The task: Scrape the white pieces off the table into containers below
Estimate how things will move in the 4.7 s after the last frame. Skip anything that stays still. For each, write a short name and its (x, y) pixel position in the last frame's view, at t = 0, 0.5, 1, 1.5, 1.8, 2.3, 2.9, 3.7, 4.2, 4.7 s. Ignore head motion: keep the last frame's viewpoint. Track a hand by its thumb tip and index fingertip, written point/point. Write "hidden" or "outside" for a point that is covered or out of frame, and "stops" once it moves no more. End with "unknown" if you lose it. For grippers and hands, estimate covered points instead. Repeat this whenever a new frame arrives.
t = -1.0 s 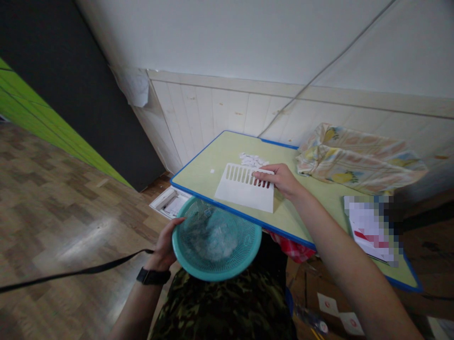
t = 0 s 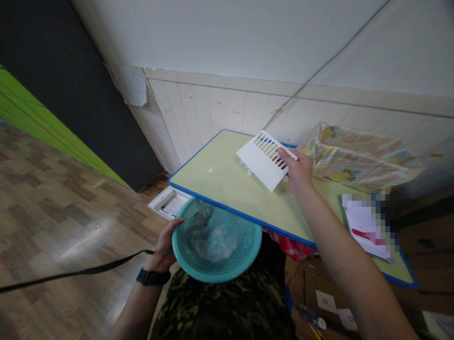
white slotted plastic scraper: (265, 160) (257, 169) (236, 181) (260, 165) (260, 160) (220, 168) (243, 179) (284, 168) (272, 168) (279, 164)
teal plastic basket: (217, 241) (219, 242) (219, 243) (218, 243) (218, 242) (217, 243) (213, 242) (218, 247) (230, 255) (231, 249)
single white piece: (210, 170) (210, 170) (210, 170) (210, 170) (210, 170) (210, 170) (228, 179) hidden hidden hidden
left hand: (186, 222)/(192, 222) (190, 221)/(196, 222) (190, 221)/(194, 222) (189, 222)/(192, 223) (190, 222)/(193, 222) (188, 222)/(194, 220) (186, 223)/(190, 225) (195, 227)/(195, 227) (207, 233)/(214, 232) (208, 236)/(212, 233)
right hand: (280, 150)/(278, 153) (265, 159)/(264, 162) (248, 189)/(242, 186) (266, 168)/(267, 172) (264, 165)/(264, 170) (226, 173)/(224, 175) (251, 186)/(248, 187) (291, 174)/(293, 175) (278, 163)/(286, 167) (285, 162)/(292, 167)

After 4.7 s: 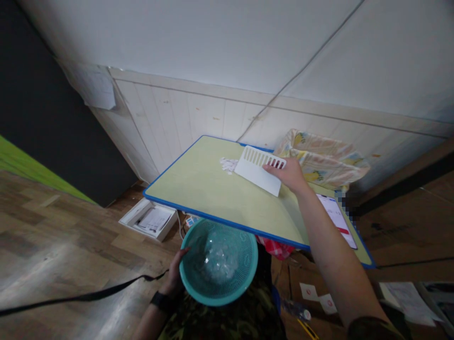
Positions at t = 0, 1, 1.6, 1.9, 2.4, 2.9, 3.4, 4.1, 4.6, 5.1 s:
white slotted plastic scraper: (260, 170) (264, 169) (262, 169) (260, 170) (262, 170) (262, 171) (260, 173) (262, 173) (259, 179) (257, 184)
right hand: (265, 168)/(271, 172) (268, 167)/(275, 172) (266, 168)/(273, 173) (265, 169)/(271, 174) (266, 169)/(275, 174) (267, 170)/(275, 174) (265, 175)/(272, 175) (267, 175)/(273, 175) (267, 182)/(268, 180) (267, 186)/(266, 183)

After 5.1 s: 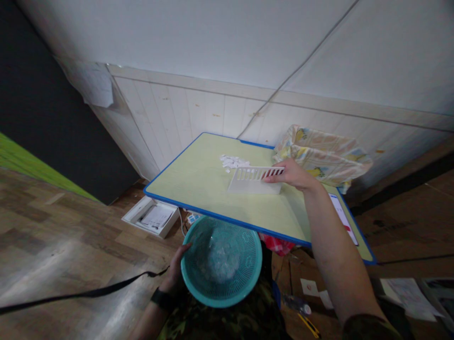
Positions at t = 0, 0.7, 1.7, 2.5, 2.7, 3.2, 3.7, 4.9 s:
white slotted plastic scraper: (256, 180) (257, 183) (257, 178) (258, 179) (262, 177) (253, 184) (252, 187) (248, 228)
left hand: (193, 246)/(197, 245) (189, 240)/(194, 244) (189, 241)/(193, 244) (190, 242)/(192, 244) (188, 241)/(193, 245) (189, 241)/(194, 245) (189, 240)/(197, 243) (181, 240)/(183, 242)
right hand: (266, 182)/(266, 180) (266, 184)/(266, 182) (265, 181)/(267, 179) (267, 181)/(270, 180) (270, 179)/(273, 177) (261, 186)/(262, 184) (263, 189)/(262, 188) (257, 236)/(244, 234)

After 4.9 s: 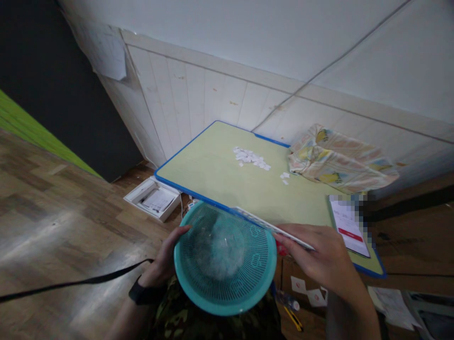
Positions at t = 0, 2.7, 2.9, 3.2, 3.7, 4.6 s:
white slotted plastic scraper: (273, 229) (263, 198) (266, 209) (270, 212) (272, 213) (271, 161)
right hand: (283, 238)/(268, 234) (274, 206)/(267, 203) (277, 217)/(268, 212) (280, 219)/(272, 215) (282, 221)/(273, 218) (279, 161)/(279, 162)

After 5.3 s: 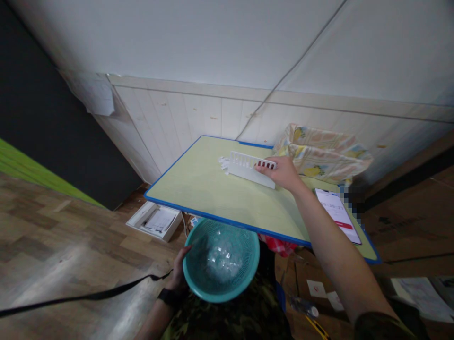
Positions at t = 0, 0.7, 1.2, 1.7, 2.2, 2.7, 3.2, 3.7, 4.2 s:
white slotted plastic scraper: (253, 169) (255, 172) (279, 183) (275, 171) (271, 177) (276, 181) (260, 171) (261, 171) (266, 176)
small clump of white pieces: (260, 179) (260, 179) (260, 179) (260, 179) (249, 176) hidden hidden hidden (243, 176)
right hand: (257, 168)/(261, 171) (260, 168)/(265, 173) (282, 179)/(287, 184) (279, 166)/(284, 170) (275, 171)/(278, 175) (279, 174)/(281, 176) (266, 170)/(270, 174) (266, 169)/(270, 173) (272, 171)/(277, 176)

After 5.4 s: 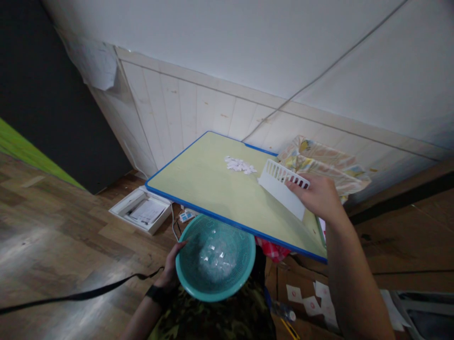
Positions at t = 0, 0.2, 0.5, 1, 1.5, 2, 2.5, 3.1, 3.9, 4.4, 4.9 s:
white slotted plastic scraper: (283, 188) (282, 184) (284, 185) (274, 187) (272, 187) (277, 192) (281, 195) (269, 188) (275, 194) (274, 193) (270, 191)
small clump of white pieces: (260, 183) (261, 184) (261, 184) (247, 183) (241, 186) stops
right hand: (290, 182)/(291, 185) (290, 180)/(291, 183) (292, 181)/(292, 183) (283, 185)/(283, 186) (281, 185)/(282, 188) (284, 187)/(285, 189) (287, 189)/(288, 189) (278, 185)/(281, 191) (282, 186)/(286, 191) (279, 186)/(283, 191) (276, 186)/(279, 189)

